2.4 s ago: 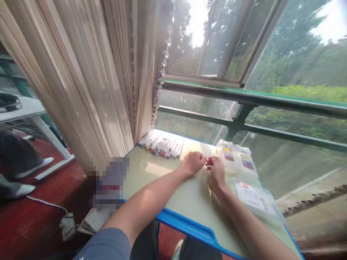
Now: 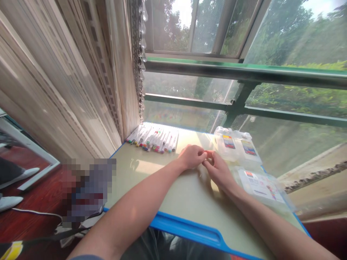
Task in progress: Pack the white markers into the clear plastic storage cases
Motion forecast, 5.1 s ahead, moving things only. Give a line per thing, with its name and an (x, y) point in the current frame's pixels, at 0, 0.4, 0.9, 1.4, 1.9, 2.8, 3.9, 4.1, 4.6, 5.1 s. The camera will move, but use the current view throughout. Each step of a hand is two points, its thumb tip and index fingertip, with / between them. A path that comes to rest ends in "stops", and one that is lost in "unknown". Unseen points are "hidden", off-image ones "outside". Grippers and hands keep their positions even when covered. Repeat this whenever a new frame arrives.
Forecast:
clear plastic case with pink label: (262, 188) (262, 188) (262, 188) (262, 188) (262, 188) (262, 188) (262, 188) (259, 186) (260, 185) (232, 143)
left hand: (206, 155)/(198, 160) (206, 155)/(200, 161) (206, 155)/(199, 161) (206, 155)/(199, 161) (206, 155)/(200, 161) (206, 156)/(201, 162) (206, 154)/(199, 161) (206, 155)/(200, 162) (255, 207)/(250, 168) (207, 123)/(219, 130)
right hand: (203, 159)/(202, 154) (202, 159)/(203, 154) (202, 160)/(203, 154) (203, 160)/(203, 155) (203, 160)/(203, 155) (203, 160)/(202, 154) (265, 195)/(269, 166) (265, 200)/(264, 167) (258, 201)/(261, 167) (225, 161)/(242, 131)

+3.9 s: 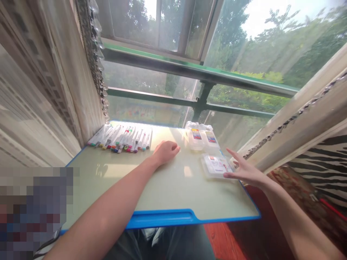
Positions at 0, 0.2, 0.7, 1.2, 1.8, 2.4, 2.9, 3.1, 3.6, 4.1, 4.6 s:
clear plastic case with pink label: (218, 166) (219, 167) (222, 167) (200, 136) (172, 150) (179, 149) (183, 151) (184, 152) (184, 150) (182, 152) (180, 151)
left hand: (179, 149)/(173, 155) (179, 149)/(174, 156) (217, 184)/(212, 154) (176, 120)/(187, 125) (160, 134)/(175, 137) (161, 134)/(175, 136) (167, 135)/(182, 142) (174, 147)/(180, 150) (177, 144)/(181, 152) (178, 144)/(179, 150) (178, 144)/(181, 143)
right hand: (222, 173)/(225, 150) (223, 177)/(222, 152) (218, 179)/(219, 152) (193, 152)/(205, 125) (180, 146)/(179, 134) (186, 146)/(187, 133) (188, 146)/(186, 136) (189, 145)/(186, 137) (192, 149)/(187, 140) (192, 149)/(186, 142) (193, 147)/(188, 140)

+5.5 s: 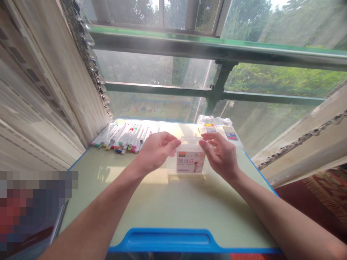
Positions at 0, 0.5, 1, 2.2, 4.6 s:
clear plastic case with pink label: (188, 157) (187, 162) (188, 163) (180, 160) (195, 148)
left hand: (183, 143)/(179, 145) (175, 139)/(172, 141) (170, 139)/(172, 139) (171, 134)/(172, 138) (157, 136)/(166, 134)
right hand: (200, 143)/(201, 140) (194, 145)/(198, 158) unknown

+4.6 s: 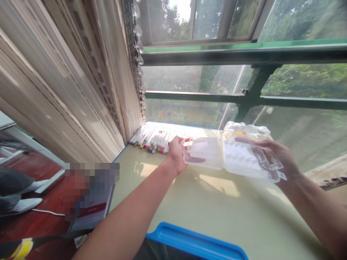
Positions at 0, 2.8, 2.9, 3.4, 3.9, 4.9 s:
clear plastic case with pink label: (223, 155) (196, 193) stops
white marker: hidden (160, 139) (159, 139) (172, 134) (214, 154) (211, 156)
left hand: (186, 139)/(194, 138) (157, 175)/(159, 169) (157, 175)/(159, 169) (157, 175)/(159, 169) (160, 172)/(160, 171) (211, 134)/(208, 140)
right hand: (255, 143)/(246, 140) (157, 140)/(159, 136) (158, 140)/(160, 135) (171, 132)/(172, 120) (212, 150)/(207, 153) (217, 160)/(206, 160)

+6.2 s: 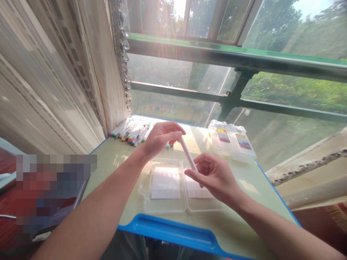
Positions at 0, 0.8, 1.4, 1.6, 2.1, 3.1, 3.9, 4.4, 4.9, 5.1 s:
clear plastic case with pink label: (184, 185) (184, 185) (194, 179) (193, 176) (196, 178) stops
white marker: (188, 154) (181, 166) (187, 158) (186, 158) (174, 172) (164, 180) stops
left hand: (182, 135)/(186, 136) (183, 143)/(182, 147) (183, 142)/(182, 145) (181, 144)/(181, 147) (171, 154)/(169, 156) (164, 159)/(163, 161) stops
right hand: (185, 172)/(195, 169) (181, 186)/(188, 183) (192, 168)/(198, 175) (192, 171)/(200, 179) (176, 185)/(186, 196) (163, 192)/(176, 199) (172, 202)/(168, 199) (172, 203)/(165, 195) (172, 203)/(166, 199) (172, 204)/(166, 200)

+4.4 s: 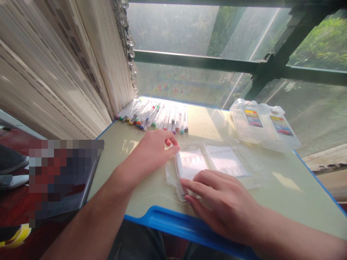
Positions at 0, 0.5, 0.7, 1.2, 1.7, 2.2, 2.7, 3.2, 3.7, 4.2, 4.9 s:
white marker: (181, 172) (181, 172) (181, 172) (180, 173) (183, 176) (194, 165) (195, 166) (197, 169) (199, 170) (200, 174) (200, 174)
left hand: (178, 147)/(177, 147) (178, 148)/(178, 148) (179, 147)/(178, 147) (178, 147)/(178, 148) (191, 135)/(186, 135) (221, 116)/(212, 125) (214, 141)/(208, 146) (203, 154)/(208, 146) (206, 147)/(205, 144) (161, 111)/(158, 112) (152, 121)/(145, 122)
right hand: (192, 197)/(183, 187) (191, 197)/(183, 191) (191, 198)/(183, 193) (189, 201)/(183, 193) (186, 198)/(183, 191) (192, 187)/(192, 186) (197, 186)/(199, 189) (199, 186)/(204, 195) (202, 180)/(205, 192) (208, 173)/(209, 186) (186, 115)/(186, 117)

